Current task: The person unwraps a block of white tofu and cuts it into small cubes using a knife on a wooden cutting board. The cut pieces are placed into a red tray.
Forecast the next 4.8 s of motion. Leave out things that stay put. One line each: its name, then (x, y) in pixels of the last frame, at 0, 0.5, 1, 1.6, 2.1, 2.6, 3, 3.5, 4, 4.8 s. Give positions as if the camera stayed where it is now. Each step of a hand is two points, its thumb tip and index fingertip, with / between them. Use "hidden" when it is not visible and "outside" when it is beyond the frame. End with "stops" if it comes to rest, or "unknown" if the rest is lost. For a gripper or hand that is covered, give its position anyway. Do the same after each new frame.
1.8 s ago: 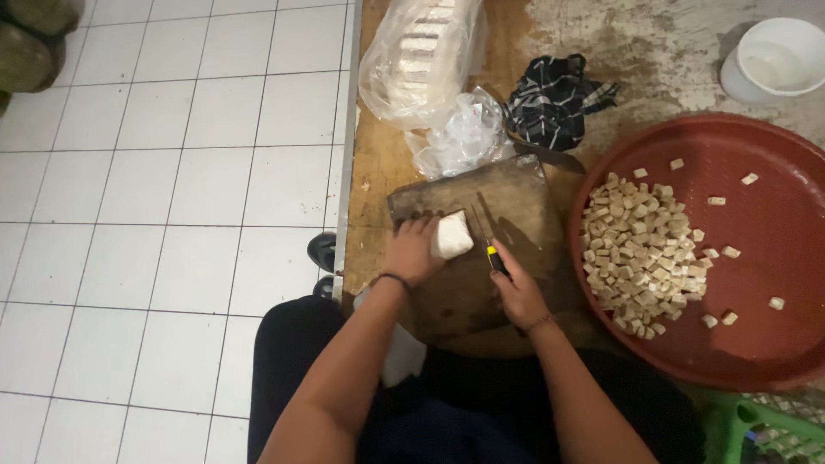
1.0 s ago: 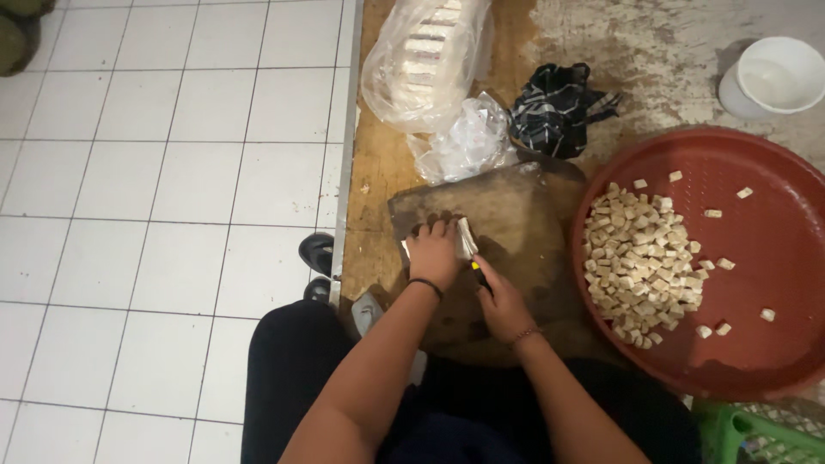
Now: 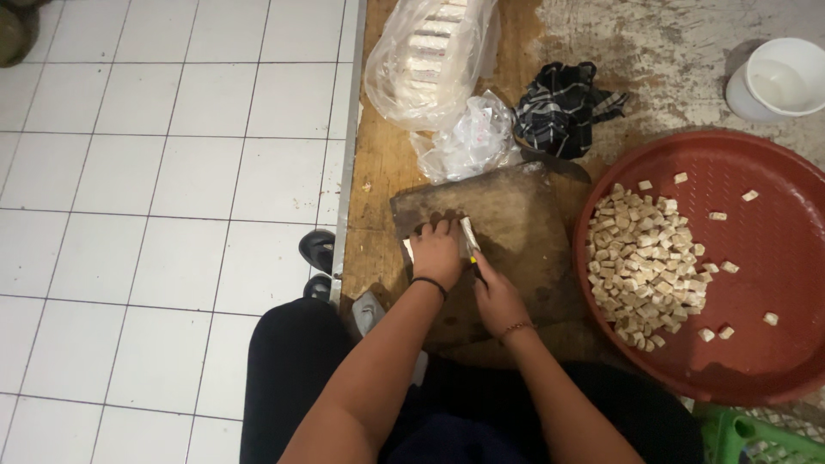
knife with black and yellow handle: (472, 258) (467, 249) (473, 261) (485, 289) (485, 283) (469, 268) (468, 266) (466, 256) (472, 269) (488, 312)
right hand: (477, 283)/(475, 249) (475, 273)/(473, 242) (480, 284)/(477, 252) (489, 314)/(490, 280) (491, 312)/(489, 276) (476, 294)/(473, 260) (475, 292)/(472, 258) (473, 278)/(471, 247) (479, 291)/(475, 260) (494, 342)/(493, 305)

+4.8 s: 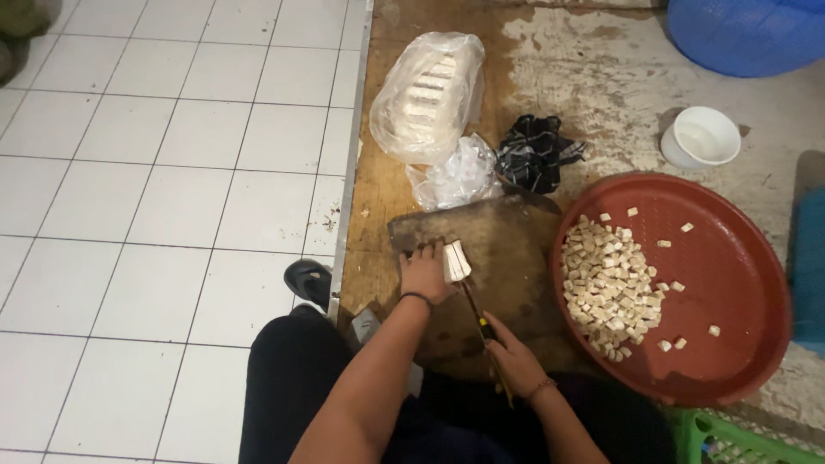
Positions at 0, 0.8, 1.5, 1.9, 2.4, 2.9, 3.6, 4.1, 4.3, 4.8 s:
knife with black and yellow handle: (481, 318) (457, 279) (457, 280) (455, 278) (459, 286) (475, 317) (454, 284) stops
left hand: (455, 289)/(438, 237) (450, 280)/(439, 241) (445, 270)/(439, 248) (441, 268)/(438, 248) (448, 276)/(439, 248) (448, 285)/(434, 235) (443, 285)/(433, 243) (444, 284)/(434, 245) (437, 269)/(434, 244) (442, 278)/(434, 246)
right hand: (488, 345)/(484, 313) (463, 305)/(462, 273) (463, 305)/(462, 274) (462, 300)/(460, 270) (466, 307)/(463, 279) (481, 343)/(480, 313) (459, 307)/(458, 277) (458, 306)/(456, 276) (457, 305)/(456, 275) (462, 308)/(460, 281)

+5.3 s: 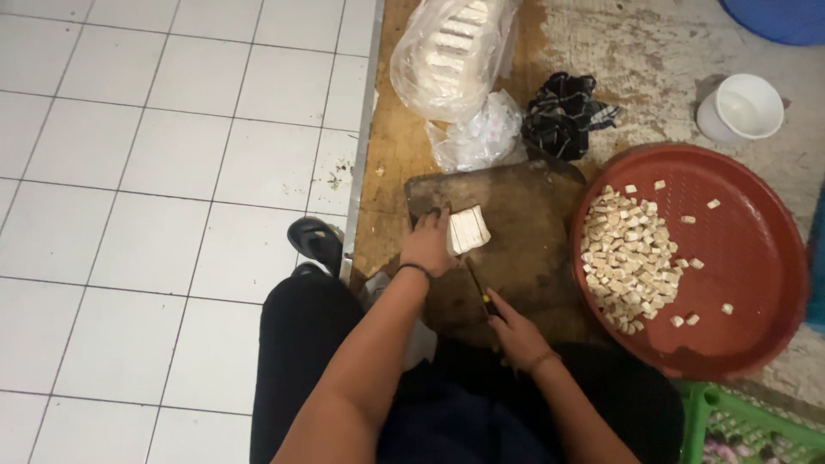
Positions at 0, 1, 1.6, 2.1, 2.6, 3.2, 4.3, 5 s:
knife with black and yellow handle: (485, 295) (459, 254) (457, 249) (464, 271) (483, 282) (458, 256) (454, 252) (475, 276)
left hand: (458, 258)/(443, 205) (450, 257)/(441, 214) (448, 255)/(439, 218) (446, 252)/(439, 217) (440, 261)/(419, 208) (444, 260)/(433, 216) (442, 259)/(432, 216) (429, 230)/(418, 211)
right hand: (491, 319)/(488, 288) (464, 279)/(462, 248) (461, 269)/(459, 241) (471, 293)/(469, 264) (489, 313)/(488, 280) (462, 282)/(460, 250) (459, 277)/(457, 248) (481, 307)/(479, 273)

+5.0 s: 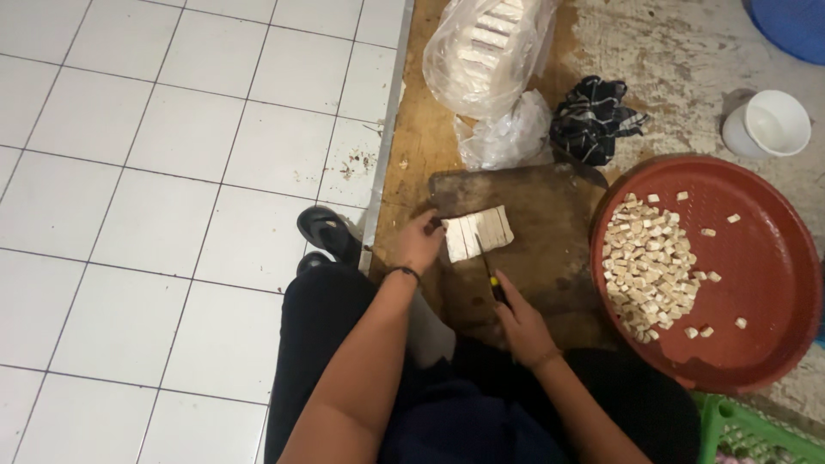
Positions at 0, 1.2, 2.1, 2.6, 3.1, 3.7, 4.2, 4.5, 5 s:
knife with black and yellow handle: (492, 277) (462, 252) (480, 298) (537, 263) (518, 264) (515, 259) (515, 258) (514, 256) (518, 251)
white tofu block: (477, 233) (478, 232) (473, 229) (465, 239) (465, 237) (464, 206) (451, 203) stops
left hand: (445, 227)/(435, 208) (449, 231)/(442, 222) (445, 225)/(436, 216) (476, 278)/(466, 215) (470, 260)/(478, 224) (471, 244)/(480, 185) (447, 224)/(447, 182) (472, 240)/(465, 204) (490, 241)/(490, 221)
right hand: (498, 309)/(497, 274) (470, 277)/(466, 246) (489, 326)/(484, 293) (534, 289)/(543, 260) (517, 290)/(519, 265) (514, 284)/(515, 261) (515, 281)/(516, 258) (514, 280)/(515, 257) (517, 275)/(519, 251)

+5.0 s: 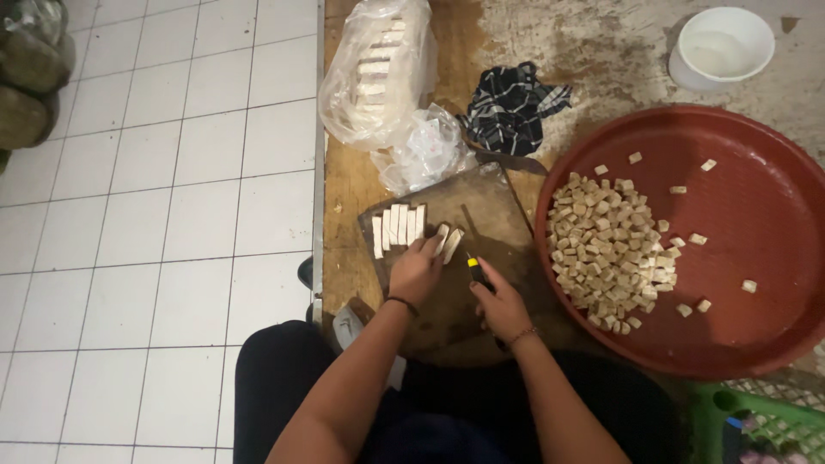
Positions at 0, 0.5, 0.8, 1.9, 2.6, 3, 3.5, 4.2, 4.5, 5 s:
knife with black and yellow handle: (472, 260) (473, 258) (475, 256) (465, 276) (438, 299) (440, 300) (441, 299) (447, 305) (436, 302) (437, 301)
white tofu strip: (452, 245) (462, 245) (448, 228) (417, 282) (415, 275) stops
white tofu strip: (440, 240) (449, 233) (433, 214) (425, 215) stops
left hand: (441, 257)/(439, 237) (457, 256)/(459, 227) (439, 240)/(436, 226) (421, 295)/(420, 274) (419, 282)/(416, 267) stops
right hand: (473, 287)/(477, 260) (474, 285)/(478, 259) (472, 282)/(478, 255) (472, 305)/(470, 269) (452, 325)/(441, 292) (453, 326)/(443, 294) (453, 322)/(442, 293) (459, 332)/(452, 298) (449, 329)/(439, 297) (450, 327)/(440, 295)

